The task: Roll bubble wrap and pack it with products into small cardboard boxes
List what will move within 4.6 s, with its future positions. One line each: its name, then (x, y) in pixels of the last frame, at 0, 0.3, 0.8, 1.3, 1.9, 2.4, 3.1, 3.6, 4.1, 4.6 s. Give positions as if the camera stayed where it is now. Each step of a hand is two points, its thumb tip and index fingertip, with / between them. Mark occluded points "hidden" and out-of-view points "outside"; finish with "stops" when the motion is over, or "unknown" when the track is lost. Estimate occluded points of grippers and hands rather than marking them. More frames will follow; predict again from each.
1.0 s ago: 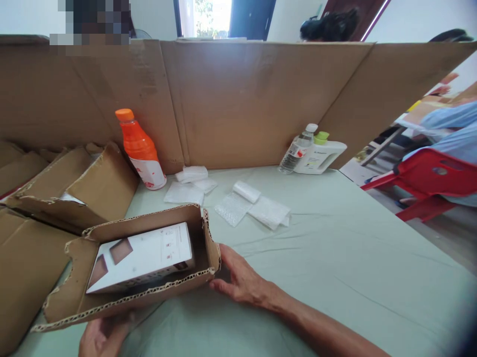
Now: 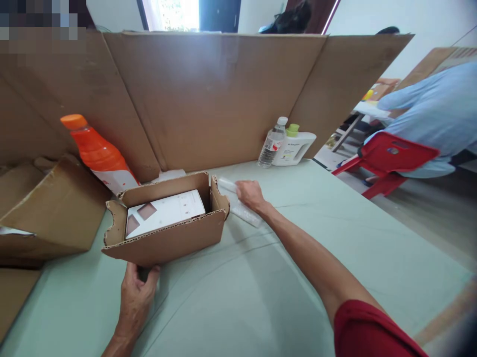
long bubble wrap strip: (230, 188) (247, 177) outside outside outside (214, 327) (212, 345) (210, 346) outside outside
left hand: (159, 264)/(150, 258) (151, 268)/(129, 249) outside/(196, 290) outside outside outside/(175, 341) outside outside outside/(197, 346) outside/(180, 346)
right hand: (236, 190)/(233, 188) (277, 181)/(269, 175) outside/(349, 318) outside/(225, 356) outside/(234, 332) outside/(232, 325) outside outside outside outside

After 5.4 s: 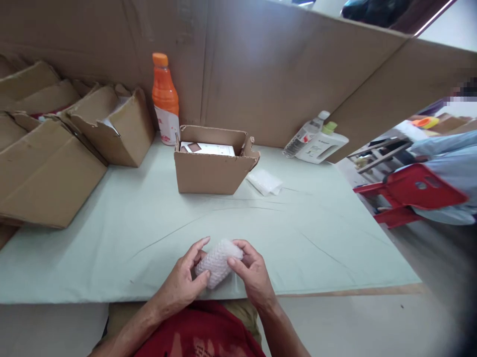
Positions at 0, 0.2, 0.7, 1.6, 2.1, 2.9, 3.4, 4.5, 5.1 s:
open cardboard box with white product carton: (214, 163) (214, 163) (214, 163) (214, 163) (214, 163) (196, 177) (72, 178) (71, 173) (71, 173)
long bubble wrap strip: (218, 262) (219, 263) (278, 172) (241, 147) (93, 140) stops
folded bubble wrap sheet: (265, 182) (265, 182) (265, 182) (265, 182) (265, 182) (265, 182) (265, 182) (251, 155) (196, 146)
left hand: (205, 271)/(208, 239) (202, 269)/(211, 238) (197, 211)/(199, 200) (200, 217)/(205, 210) (189, 208)/(192, 203) (173, 218)/(158, 197) (96, 228)/(61, 217) (157, 225)/(162, 217) (155, 230)/(162, 219)
right hand: (229, 256)/(227, 246) (229, 271)/(226, 245) (288, 171)/(286, 164) (245, 146)/(246, 144) (266, 136)/(262, 142) (227, 191)/(226, 185) (127, 187)/(129, 165) (249, 157)/(248, 154) (194, 157)/(194, 154)

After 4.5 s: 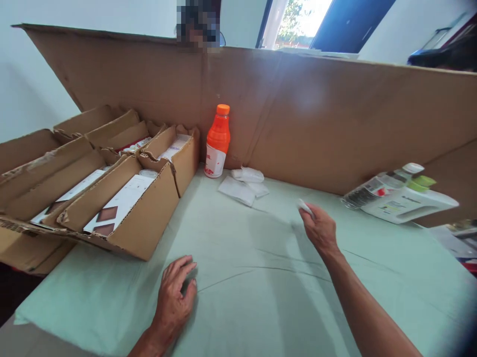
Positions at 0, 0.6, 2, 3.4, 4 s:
folded bubble wrap sheet: (305, 207) (237, 186) hidden (245, 184) hidden
left hand: (190, 277)/(196, 266) (187, 284)/(197, 270) (201, 235)/(208, 230) stops
right hand: (301, 208)/(297, 203) (233, 196)/(233, 191) (143, 167)/(145, 168) (247, 152)/(244, 156) (175, 156)/(176, 149)

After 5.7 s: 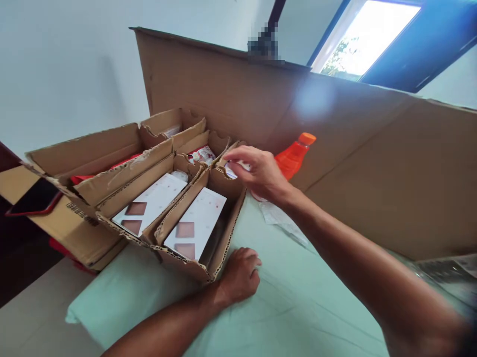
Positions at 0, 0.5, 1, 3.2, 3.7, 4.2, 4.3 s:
small bubble wrap roll: (180, 177) (173, 171) (214, 148) hidden hidden hidden hidden
small bubble wrap sheet: hidden hidden hidden (205, 154) (317, 153) (314, 202) (318, 202)
right hand: (230, 164)/(220, 162) (182, 171)/(177, 175) (242, 147)/(239, 150) (201, 163)/(204, 160) (323, 167)/(317, 169) (315, 199)/(321, 211) (316, 195)/(321, 206)

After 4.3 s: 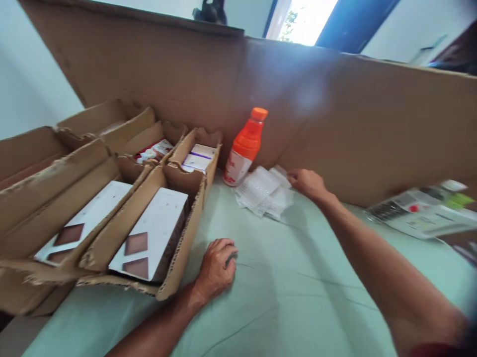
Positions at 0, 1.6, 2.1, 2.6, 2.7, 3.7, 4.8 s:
curled bubble wrap sheet: (110, 127) (105, 129) (111, 131) (112, 105) (210, 123) (263, 193) (263, 193)
right hand: (278, 170)/(284, 180) (112, 135)/(117, 137) (119, 141)/(121, 141) (144, 107)/(145, 108) (238, 120)/(239, 123) (280, 191)/(276, 184) (281, 233)/(275, 227)

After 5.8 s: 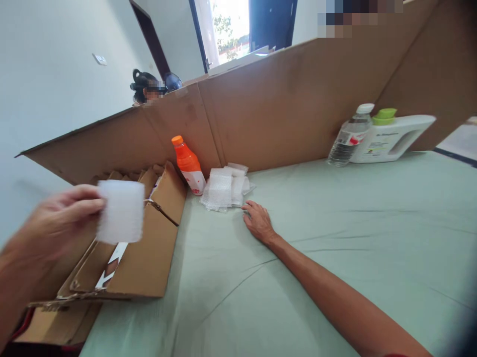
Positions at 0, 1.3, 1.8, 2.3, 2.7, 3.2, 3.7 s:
open cardboard box with white product carton: (130, 260) (130, 260) (146, 259) (221, 278) (228, 276) (245, 249) hidden
right hand: (245, 216)/(239, 209) (246, 216)/(240, 210) (256, 218)/(248, 213) (295, 299)/(282, 280) (290, 306)/(274, 275) (290, 248)/(280, 245) (233, 178)/(223, 180)

